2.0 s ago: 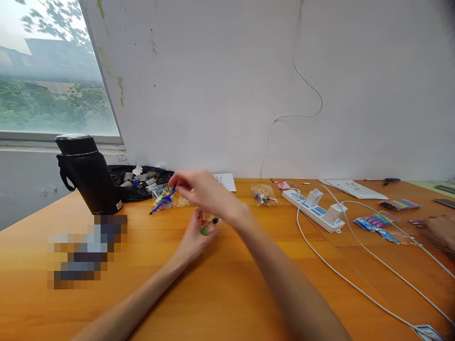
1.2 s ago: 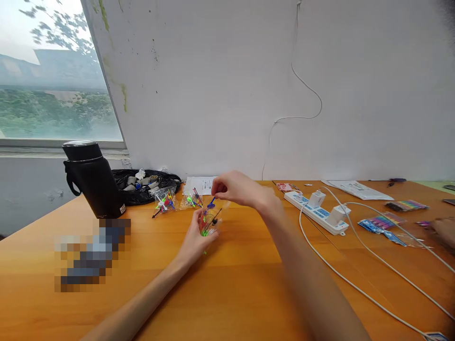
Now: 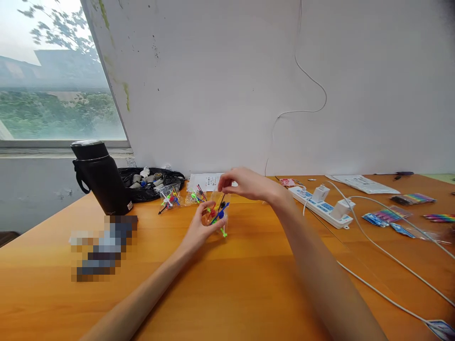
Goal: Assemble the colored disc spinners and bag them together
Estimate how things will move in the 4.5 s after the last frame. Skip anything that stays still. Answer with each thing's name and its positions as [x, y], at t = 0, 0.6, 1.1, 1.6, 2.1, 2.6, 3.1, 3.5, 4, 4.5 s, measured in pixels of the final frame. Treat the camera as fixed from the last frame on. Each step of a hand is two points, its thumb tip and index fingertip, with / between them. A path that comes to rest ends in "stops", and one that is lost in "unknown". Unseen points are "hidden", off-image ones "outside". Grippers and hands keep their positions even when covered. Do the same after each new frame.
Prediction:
blue disc spinner: [221, 214] [226, 223] [232, 235] [230, 240] [228, 236] [234, 242] [234, 241] [230, 227] [240, 216] [233, 217]
clear plastic bag of colored spinners: [217, 217] [224, 226] [227, 234] [224, 238] [221, 235] [227, 241] [227, 241] [222, 234] [231, 219] [228, 215]
left hand: [225, 219]/[216, 205] [232, 228]/[226, 215] [226, 217]/[226, 205] [221, 213]/[220, 208] [219, 211]/[218, 206] [221, 212]/[222, 204] [218, 210]/[220, 208] [215, 207]/[214, 197] [230, 230]/[230, 213] [226, 224]/[226, 208]
right hand: [225, 190]/[220, 193] [229, 190]/[228, 179] [238, 204]/[238, 209] [237, 207]/[233, 206] [240, 202]/[234, 206] [236, 208]/[235, 208] [235, 207]/[234, 206] [218, 234]/[216, 222] [226, 219]/[227, 211] [224, 221]/[225, 206]

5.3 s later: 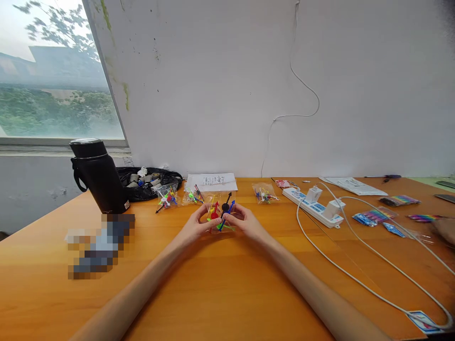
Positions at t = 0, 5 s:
right hand: [225, 215]/[221, 209] [269, 190]/[265, 190]

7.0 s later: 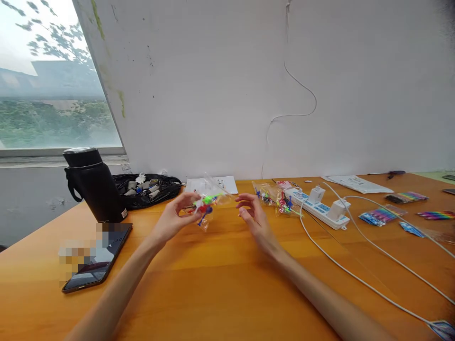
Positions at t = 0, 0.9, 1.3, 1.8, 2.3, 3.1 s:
clear plastic bag of colored spinners: [209, 202] [214, 217] [212, 219] [211, 221] [212, 225] [218, 222]
right hand: [241, 209]/[238, 199] [244, 205]/[248, 206] [235, 218]/[230, 216] [231, 228]/[223, 209] [228, 232]/[224, 223] [229, 224]/[224, 217]

